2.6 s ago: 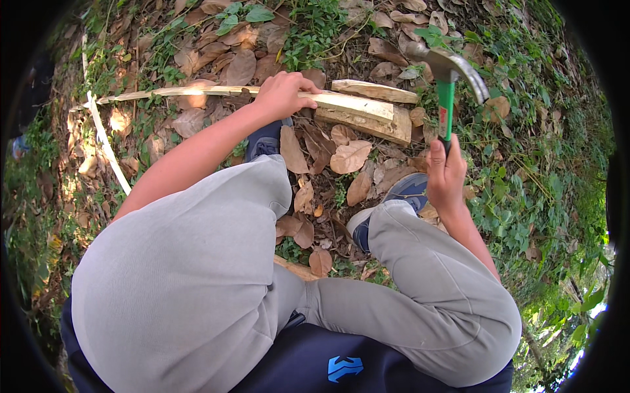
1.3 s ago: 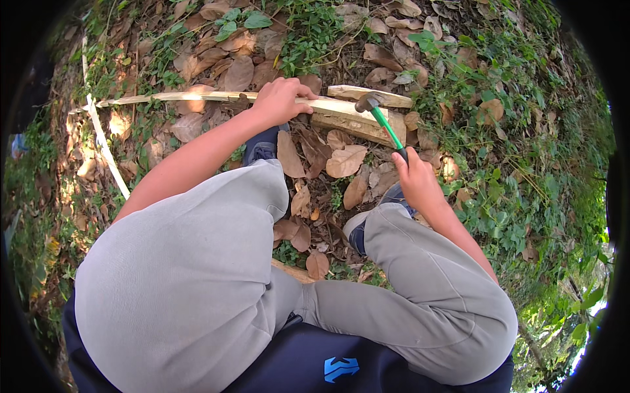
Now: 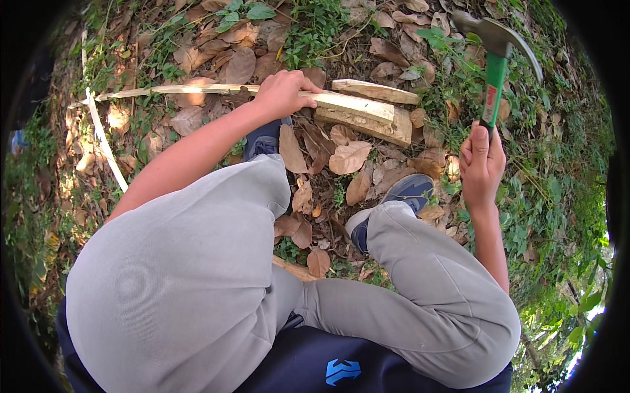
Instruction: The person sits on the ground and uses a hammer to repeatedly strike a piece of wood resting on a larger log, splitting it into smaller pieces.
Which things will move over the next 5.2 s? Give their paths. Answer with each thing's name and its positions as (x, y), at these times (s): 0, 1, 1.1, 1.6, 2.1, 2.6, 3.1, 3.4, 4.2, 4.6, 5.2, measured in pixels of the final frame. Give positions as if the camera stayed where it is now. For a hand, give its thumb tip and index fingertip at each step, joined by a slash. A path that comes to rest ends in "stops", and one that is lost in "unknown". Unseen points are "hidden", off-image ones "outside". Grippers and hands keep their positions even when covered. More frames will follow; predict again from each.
claw hammer with green handle: (495, 69) (447, 118) (397, 124) (453, 83) (389, 121) (517, 99) (396, 113) (494, 63) (434, 84) (387, 127) (468, 79)
right hand: (473, 128)/(464, 141) (431, 153)/(433, 158) (408, 160)/(416, 168) (449, 139)/(448, 147) (401, 158)/(411, 165) (465, 137)/(453, 142) (414, 152)/(422, 163) (475, 124)/(469, 136) (444, 136)/(448, 151) (401, 163)/(411, 170) (456, 135)/(454, 146)

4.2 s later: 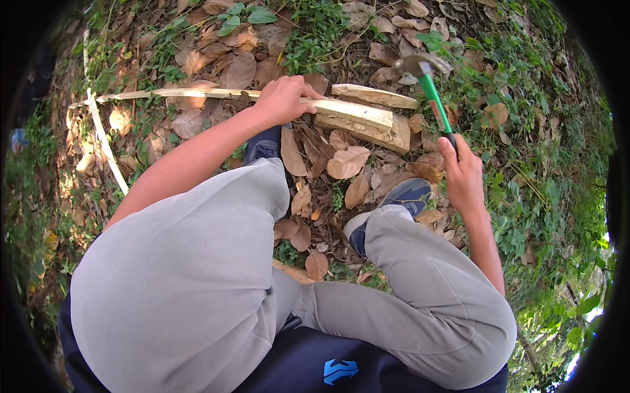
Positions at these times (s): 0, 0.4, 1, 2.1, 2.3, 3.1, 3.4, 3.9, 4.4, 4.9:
claw hammer with green handle: (430, 88) (384, 131) (464, 84) (393, 127) (394, 125) (382, 136) (389, 131) (407, 121) (414, 110) (393, 126)
right hand: (440, 140)/(444, 155) (398, 167)/(408, 173) (453, 140)/(450, 150) (412, 160)/(416, 165) (405, 162)/(413, 167) (396, 169)/(404, 172) (403, 168)/(409, 176) (410, 162)/(414, 167) (426, 147)/(432, 157) (406, 161)/(414, 166)

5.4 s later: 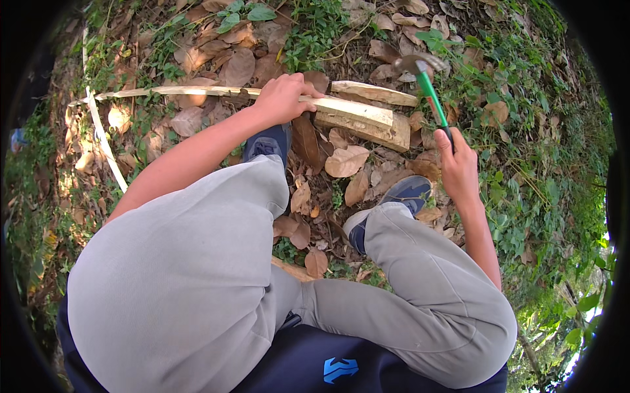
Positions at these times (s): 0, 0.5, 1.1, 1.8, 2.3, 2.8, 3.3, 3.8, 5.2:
claw hammer with green handle: (428, 86) (386, 129) (478, 106) (423, 96) (372, 143) (480, 88) (388, 133) (473, 73) (393, 118)
right hand: (438, 133)/(443, 147) (399, 165)/(407, 173) (441, 143)/(439, 146) (443, 139)/(453, 150) (390, 178)/(399, 182) (439, 137)/(453, 150) (408, 176)/(413, 172) (449, 134)/(448, 141) (411, 152)/(417, 162)

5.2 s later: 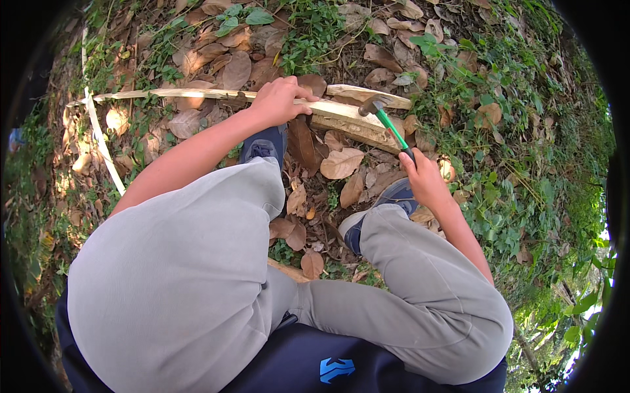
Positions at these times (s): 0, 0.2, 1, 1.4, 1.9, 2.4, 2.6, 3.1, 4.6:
claw hammer with green handle: (385, 120) (412, 113) (392, 120) (439, 86) (377, 140) (427, 95) (384, 133) (401, 115) (373, 119)
right hand: (403, 153)/(409, 162) (438, 145)/(448, 156) (409, 156)/(416, 163) (433, 138)/(430, 149) (390, 174)/(397, 179) (417, 145)/(421, 155) (395, 166)/(402, 173) (418, 152)/(427, 162) (387, 156)/(396, 165)

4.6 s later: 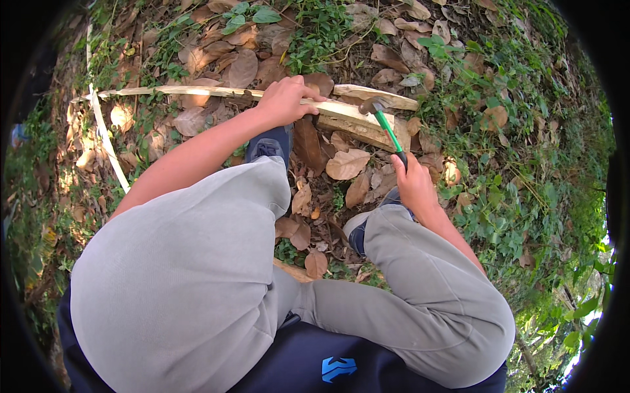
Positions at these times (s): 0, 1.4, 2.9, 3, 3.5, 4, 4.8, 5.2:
claw hammer with green handle: (382, 120) (442, 94) (423, 119) (424, 119) (411, 120) (412, 119) (408, 125) (416, 122)
long pale wooden strip with crosspiece: (239, 92) (243, 91) (259, 90) (254, 87) (257, 76) (254, 74) (250, 75) (247, 83)
thick short wooden block: (367, 131) (367, 131) (367, 131) (369, 129) (366, 113) (367, 101) (366, 99) (366, 123)
left hand: (315, 111)/(324, 98) (314, 110)/(324, 97) (295, 104)/(309, 91) (294, 101)/(308, 89) (295, 88)/(316, 74) (297, 83)/(309, 72) (298, 83)/(305, 72) (296, 99)/(304, 87)
right hand: (395, 157)/(403, 167) (445, 138)/(451, 151) (425, 164)/(425, 169) (427, 166)/(425, 171) (417, 165)/(414, 173) (417, 164)/(415, 173) (414, 168)/(411, 177) (418, 164)/(413, 178)

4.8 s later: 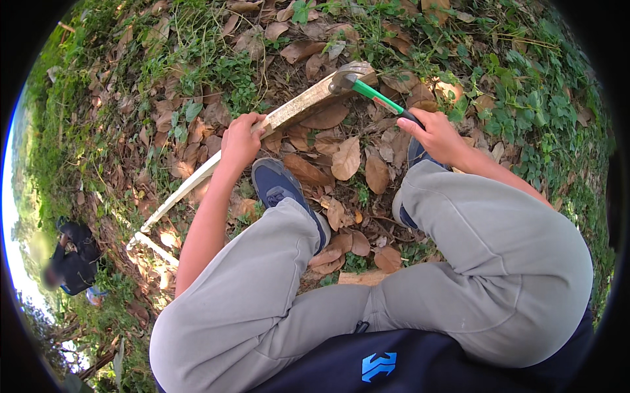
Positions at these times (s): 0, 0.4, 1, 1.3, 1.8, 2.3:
claw hammer with green handle: (364, 88) (368, 79) (366, 85) (368, 81) (367, 87) outside
long pale wooden strip with crosspiece: (224, 155) (227, 162) (234, 169) (230, 166) (227, 168) (182, 170)
thick short wooden block: (320, 96) (336, 115) (342, 125) (335, 114) (335, 116) (301, 61)
left hand: (262, 130)/(261, 118) (271, 143)/(267, 130) (283, 150)/(284, 134) (277, 144)/(276, 131) (273, 147)/(270, 131) (227, 135)/(216, 113)
right hand: (400, 120)/(410, 128) (401, 114)/(412, 128) (399, 119)/(414, 133) (399, 116)/(414, 131) (399, 120)/(414, 133) (495, 46)/(500, 62)

